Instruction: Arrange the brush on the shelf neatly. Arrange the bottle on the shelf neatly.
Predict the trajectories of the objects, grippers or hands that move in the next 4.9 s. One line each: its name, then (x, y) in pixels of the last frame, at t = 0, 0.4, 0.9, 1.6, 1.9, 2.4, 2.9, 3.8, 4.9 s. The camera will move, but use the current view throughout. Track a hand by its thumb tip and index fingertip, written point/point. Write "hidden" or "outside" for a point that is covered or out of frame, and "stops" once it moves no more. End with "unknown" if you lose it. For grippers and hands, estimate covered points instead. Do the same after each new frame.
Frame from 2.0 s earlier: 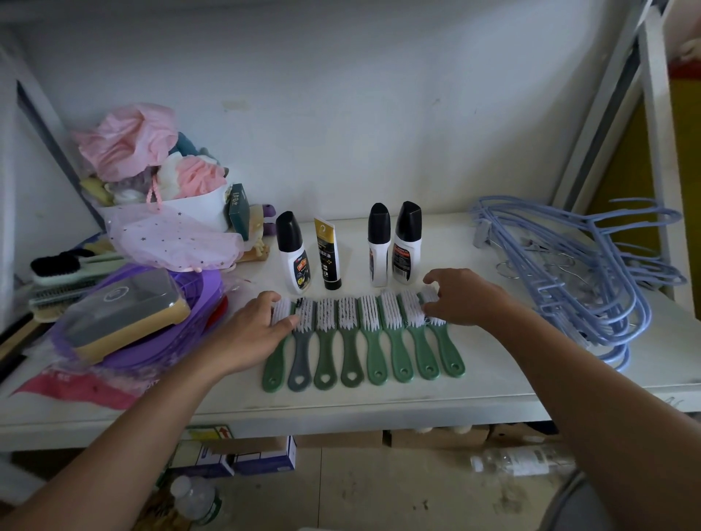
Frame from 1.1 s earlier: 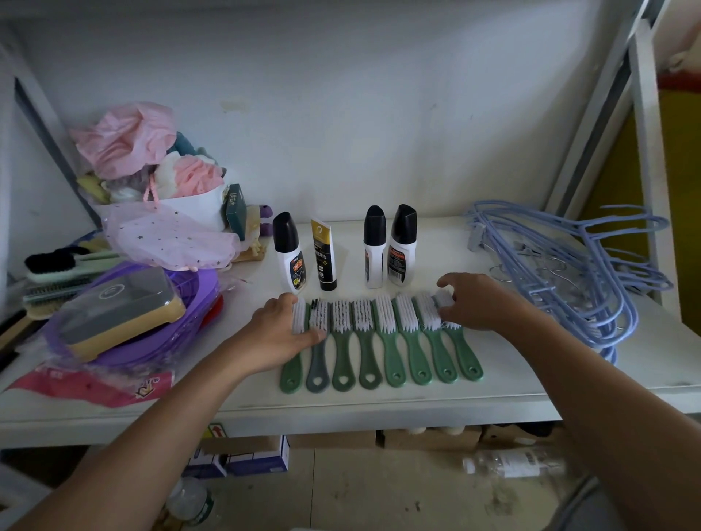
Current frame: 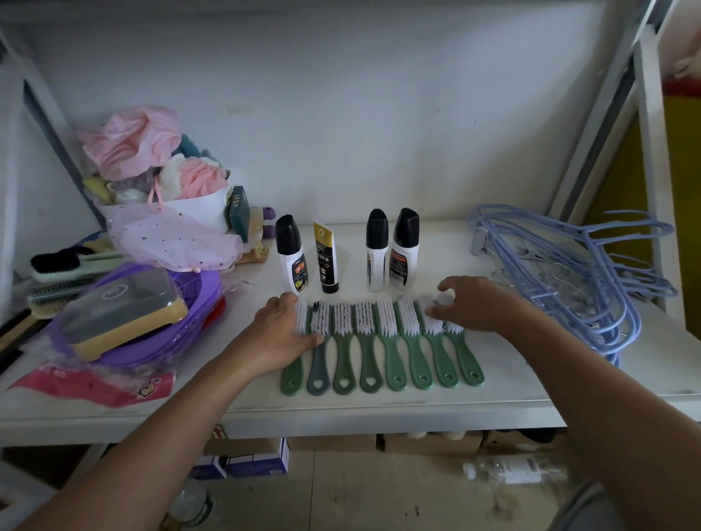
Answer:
white bottle with black cap: (291, 254) (291, 254) (291, 254) (291, 254) (300, 251) (341, 247) (371, 240) (372, 242) (299, 257)
white bottle with black cap: (377, 250) (377, 250) (377, 250) (377, 250) (376, 248) (375, 245) (402, 234) hidden (379, 231)
white bottle with black cap: (404, 249) (404, 249) (393, 249) (395, 234) (394, 234) (396, 241) (421, 235) (433, 237) (410, 235)
black and gold tube: (326, 258) (326, 258) (326, 258) (326, 258) (326, 258) (359, 251) (389, 244) stops
left hand: (324, 333)/(299, 297) (313, 323)/(286, 291) (275, 295)/(249, 270) (300, 279)/(276, 265) (309, 272)/(304, 273) (349, 262)/(340, 270) (373, 254)/(368, 257) (369, 258)/(363, 251) (298, 273)/(296, 256)
right hand: (425, 307)/(440, 284) (413, 281)/(424, 261) (377, 239)/(388, 216) (355, 250)/(395, 204) (368, 253)/(391, 206) (371, 252)/(394, 230) (406, 248)/(417, 224) (429, 247)/(444, 215) (414, 215)/(440, 160)

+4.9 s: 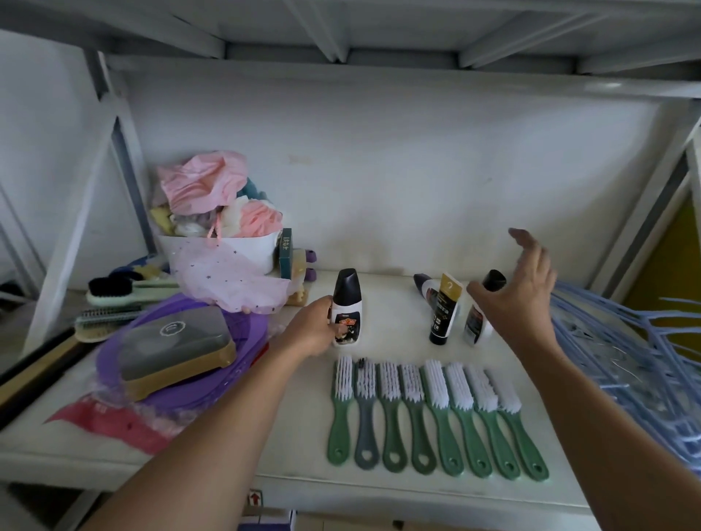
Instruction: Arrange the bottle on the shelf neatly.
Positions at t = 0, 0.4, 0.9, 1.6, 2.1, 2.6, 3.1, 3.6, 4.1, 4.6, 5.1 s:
white bottle with black cap: (346, 308) (347, 307) (350, 305) (365, 305) (368, 303) (366, 303) (367, 302) (365, 304) (357, 302) (353, 296) (351, 299)
white bottle with black cap: (482, 309) (482, 309) (482, 309) (482, 309) (482, 309) (482, 309) (489, 306) (475, 306) (442, 307) (404, 293) (402, 298)
black and gold tube: (445, 310) (445, 310) (460, 271) (530, 277) (521, 307) stops
left hand: (345, 325)/(343, 307) (345, 324)/(343, 306) (346, 321)/(344, 306) (356, 324)/(358, 308) (359, 324)/(361, 308) (362, 325)/(362, 306) (357, 324)/(360, 305) (367, 324)/(364, 302) (357, 322)/(355, 302) (354, 316)/(351, 297) (352, 321)/(348, 298)
right hand: (476, 284)/(509, 235) (443, 292)/(455, 279) (461, 271)/(462, 269) (535, 274)/(526, 274) (527, 300)/(518, 296) (532, 293)/(548, 260) (477, 304)/(499, 283) (470, 316)/(475, 307) (430, 316)/(437, 306) (400, 304)/(406, 307) (389, 314)/(397, 304)

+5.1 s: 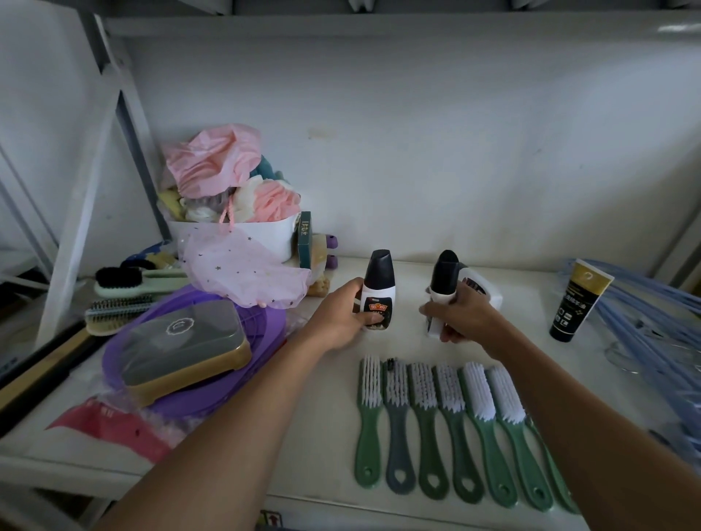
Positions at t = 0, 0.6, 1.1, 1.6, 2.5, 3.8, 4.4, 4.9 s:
white bottle with black cap: (476, 286) (476, 286) (476, 286) (476, 286) (476, 286) (479, 302) (474, 310) (494, 293)
left hand: (378, 316)/(374, 290) (380, 321)/(376, 295) (381, 325)/(378, 298) (383, 324)/(377, 298) (385, 323)/(378, 297) (351, 324)/(351, 301) (354, 330)/(352, 303) (354, 331)/(352, 305)
right hand: (421, 308)/(431, 297) (414, 326)/(431, 320) (411, 323)/(426, 319) (410, 322)/(425, 319) (411, 321)/(424, 319) (476, 324)/(500, 305) (465, 317)/(492, 312) (467, 305)/(498, 293)

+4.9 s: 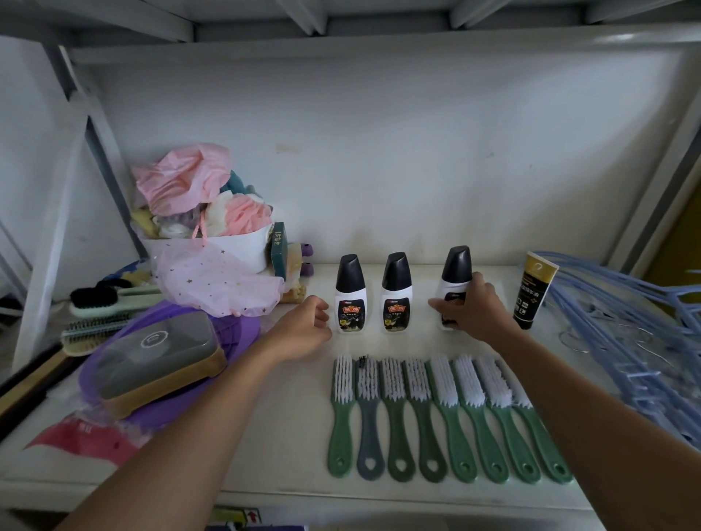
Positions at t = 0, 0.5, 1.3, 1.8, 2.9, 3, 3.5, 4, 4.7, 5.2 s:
black and gold tube: (532, 291) (532, 291) (532, 291) (532, 291) (532, 291) (532, 291) (508, 294) (503, 295) stops
left hand: (328, 334)/(326, 309) (344, 329)/(338, 309) (345, 330)/(341, 310) (343, 330)/(340, 311) (335, 329)/(337, 311) stops
right hand: (432, 301)/(461, 288) (432, 310)/(448, 294) (429, 310)/(444, 295) (435, 318)/(448, 295) (541, 276)/(577, 251) (532, 286)/(546, 274) (491, 307)/(499, 308) (490, 309)/(492, 304) stops

